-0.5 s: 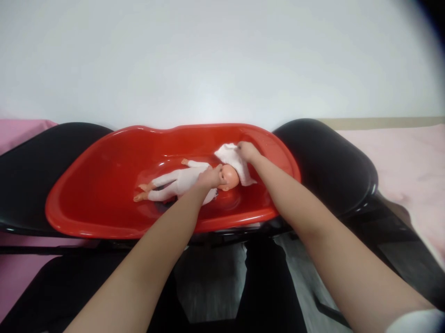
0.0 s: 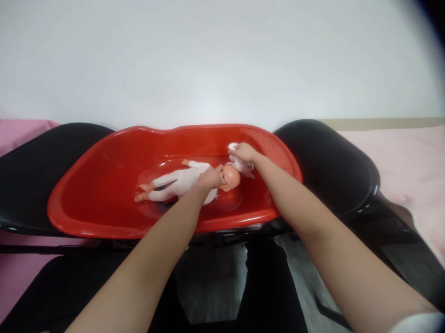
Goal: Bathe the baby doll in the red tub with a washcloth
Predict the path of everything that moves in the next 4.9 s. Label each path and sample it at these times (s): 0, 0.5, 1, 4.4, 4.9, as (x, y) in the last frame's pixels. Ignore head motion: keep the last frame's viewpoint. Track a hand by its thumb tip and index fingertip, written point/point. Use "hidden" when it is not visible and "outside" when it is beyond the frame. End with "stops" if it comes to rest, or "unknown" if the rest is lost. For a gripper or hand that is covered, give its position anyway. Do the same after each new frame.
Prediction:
white washcloth: (241, 162) (231, 166) (230, 164) hidden (230, 185)
baby doll in white onesie: (191, 180) (190, 179) (190, 180) (212, 185) (212, 185)
right hand: (231, 151)/(234, 156) (225, 167)/(226, 167) (223, 157)/(227, 165) unknown

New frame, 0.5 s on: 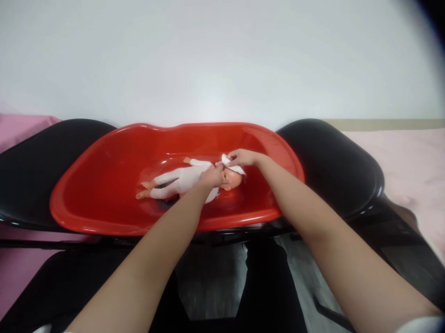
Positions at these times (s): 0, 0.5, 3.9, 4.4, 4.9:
white washcloth: (233, 166) (232, 163) hidden (232, 184) (230, 184)
baby doll in white onesie: (192, 178) (192, 179) (214, 184) stops
right hand: (227, 166)/(228, 167) (225, 156)/(229, 165) unknown

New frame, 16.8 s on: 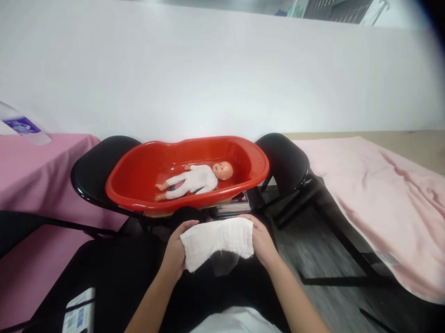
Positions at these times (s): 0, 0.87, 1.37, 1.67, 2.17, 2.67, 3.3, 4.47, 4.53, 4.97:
white washcloth: (217, 241) (195, 172) (197, 177) (188, 180) (181, 179) (174, 181) (180, 185) (198, 175) (199, 174) (180, 177)
left hand: (198, 234)/(197, 224) (190, 165)/(190, 165) (203, 184)/(204, 177) (194, 189)/(199, 181) (185, 184)/(187, 173) (180, 186)/(181, 178) (185, 189)/(192, 181) unknown
right hand: (240, 226)/(236, 219) (228, 180)/(220, 169) (221, 178)/(214, 165) (223, 180)/(218, 167) (222, 180)/(218, 165) stops

